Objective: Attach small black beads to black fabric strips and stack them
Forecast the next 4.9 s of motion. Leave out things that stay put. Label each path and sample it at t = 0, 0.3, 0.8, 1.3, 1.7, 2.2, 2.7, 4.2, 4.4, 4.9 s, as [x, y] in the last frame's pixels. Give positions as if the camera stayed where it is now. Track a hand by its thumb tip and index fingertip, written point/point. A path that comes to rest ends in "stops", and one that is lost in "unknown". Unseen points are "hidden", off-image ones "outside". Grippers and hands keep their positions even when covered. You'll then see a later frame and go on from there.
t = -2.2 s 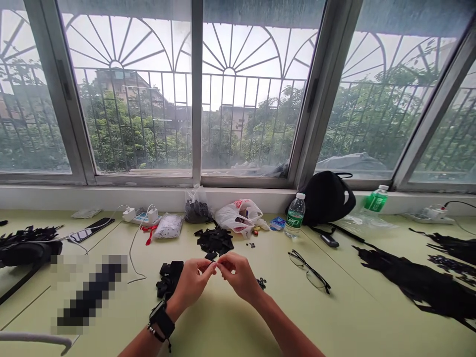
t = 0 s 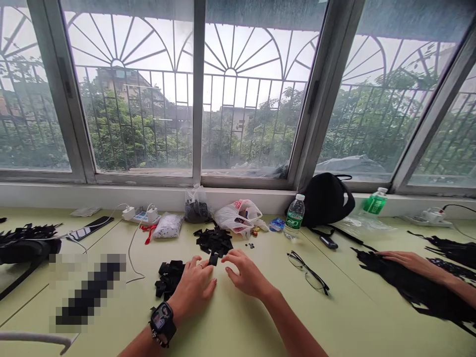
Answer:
black fabric strip: [213, 259] [215, 259] [221, 270] [215, 268] [216, 263] [217, 271] [218, 260] hidden hidden hidden
left hand: [214, 280]/[217, 275] [214, 281]/[218, 276] [213, 280]/[219, 283] [218, 271]/[222, 263] [212, 265]/[218, 262] [222, 266]/[225, 264] [220, 265]/[222, 269] [216, 280]/[214, 288] [216, 280]/[215, 288] [219, 271]/[216, 283]
right hand: [230, 270]/[222, 266] [225, 273]/[217, 270] [229, 271]/[219, 267] [221, 265]/[220, 267] [218, 266]/[220, 265] [223, 262]/[219, 261] [224, 267]/[225, 267] [217, 282]/[218, 285] [216, 281]/[220, 286] [219, 271]/[221, 280]

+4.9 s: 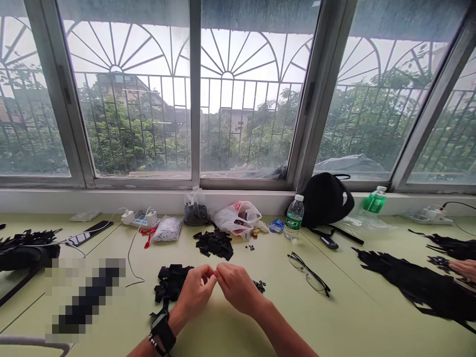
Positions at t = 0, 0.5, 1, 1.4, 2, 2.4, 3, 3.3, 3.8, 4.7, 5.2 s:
black fabric strip: hidden hidden hidden hidden hidden hidden hidden hidden hidden [236, 280] [227, 270]
left hand: [218, 274]/[216, 286] [215, 265]/[214, 278] [219, 269]/[217, 284] [215, 267]/[215, 276] [195, 270]/[204, 266] [204, 275]/[212, 276] [210, 284]/[219, 287] [211, 286]/[220, 289] [211, 286]/[220, 289] [212, 287]/[220, 292] [216, 277]/[222, 274]
right hand: [219, 274]/[221, 284] [217, 272]/[218, 278] [220, 271]/[219, 275] [223, 274]/[223, 276] [238, 281]/[241, 282] [241, 283]/[241, 282] [235, 270]/[233, 269] [229, 273]/[225, 267] [232, 269]/[226, 273] [243, 278]/[237, 282] [228, 266]/[227, 264]

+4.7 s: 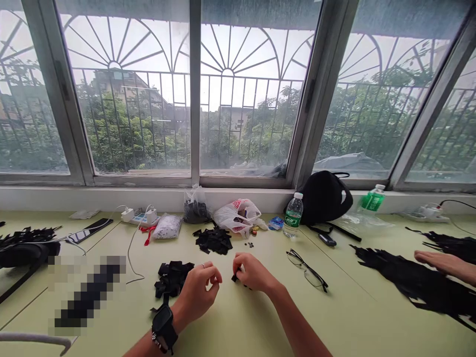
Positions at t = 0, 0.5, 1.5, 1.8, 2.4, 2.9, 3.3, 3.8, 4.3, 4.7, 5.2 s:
black fabric strip: [235, 277] [227, 266] [216, 267] [214, 265] [218, 270] [217, 278] [211, 280] [210, 283] hidden hidden hidden
left hand: [212, 283]/[220, 287] [216, 273]/[221, 270] [217, 270]/[219, 278] [213, 271]/[217, 278] [215, 276]/[218, 286] [214, 280]/[213, 292] [216, 280]/[213, 290] [216, 282]/[213, 295] stops
right hand: [243, 274]/[237, 279] [227, 262]/[226, 261] [219, 264]/[223, 267] [217, 276]/[220, 279] [224, 276]/[223, 279] [221, 283]/[222, 285] [222, 286]/[221, 286] stops

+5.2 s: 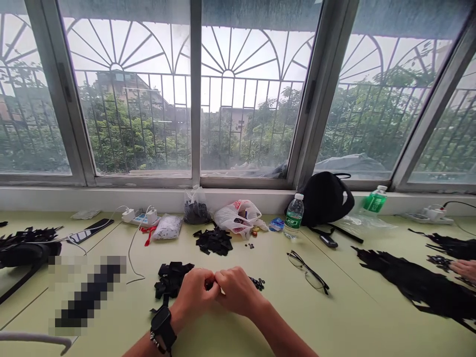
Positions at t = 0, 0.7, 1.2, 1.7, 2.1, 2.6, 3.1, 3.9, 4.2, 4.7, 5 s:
black fabric strip: hidden hidden hidden hidden hidden hidden hidden [208, 258] [209, 259] [211, 261] [200, 272]
left hand: [215, 285]/[210, 296] [217, 284]/[214, 295] [216, 281]/[214, 292] [217, 280]/[214, 291] [217, 279]/[215, 291] [216, 280]/[214, 290] [216, 273]/[213, 284] [211, 258]/[209, 274] [211, 258]/[211, 274] [215, 262]/[215, 278] [208, 265]/[203, 277]
right hand: [220, 289]/[220, 290] [219, 285]/[220, 288] [217, 282]/[220, 287] [214, 282]/[219, 286] [214, 282]/[220, 286] [215, 280]/[220, 286] [218, 270]/[221, 281] [222, 261]/[216, 263] [218, 263]/[213, 266] [214, 268]/[213, 271] [220, 268]/[221, 270]

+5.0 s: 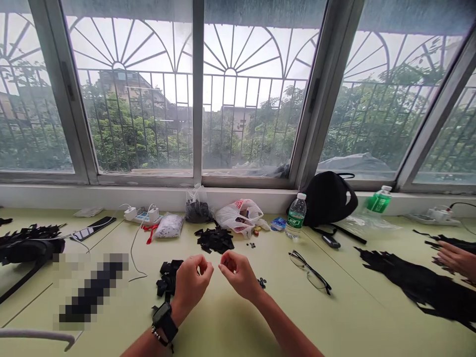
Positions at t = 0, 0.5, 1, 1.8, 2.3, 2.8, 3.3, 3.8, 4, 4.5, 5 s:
black fabric strip: hidden hidden hidden hidden [237, 250] [220, 261] [219, 262] [219, 264] [219, 263] [219, 261] [216, 260]
left hand: [209, 263]/[205, 275] [211, 275]/[216, 275] [216, 280]/[223, 280] [218, 283]/[225, 283] [218, 275]/[223, 269] [219, 266]/[222, 264] [217, 267]/[222, 263] [217, 268]/[217, 271] [218, 268]/[217, 272] [219, 266]/[218, 269] [217, 264]/[223, 262]
right hand: [222, 266]/[223, 268] [243, 265]/[243, 266] [246, 272]/[247, 273] [229, 267]/[224, 262] [232, 249]/[231, 250] [223, 259]/[219, 258] [222, 262]/[219, 257] [220, 263]/[219, 261] [221, 260]/[220, 262] [222, 257]/[222, 256] [224, 262]/[228, 262]

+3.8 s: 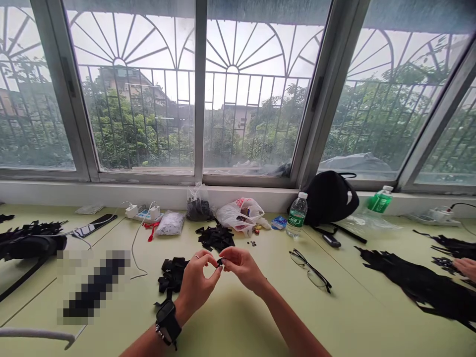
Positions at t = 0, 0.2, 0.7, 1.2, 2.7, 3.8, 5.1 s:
black fabric strip: [220, 262] [220, 261] [221, 259] [217, 258] [212, 274] [211, 262] [204, 266]
left hand: [218, 266]/[218, 269] [219, 266]/[218, 270] [220, 264]/[219, 267] [219, 262]/[224, 260] [217, 273]/[215, 284] [216, 258]/[213, 271] [210, 263]/[212, 263]
right hand: [222, 261]/[220, 259] [222, 259]/[221, 260] [224, 255]/[223, 254] [226, 260]/[229, 260] [215, 277]/[219, 279] [219, 260]/[215, 266] [241, 276]/[243, 278]

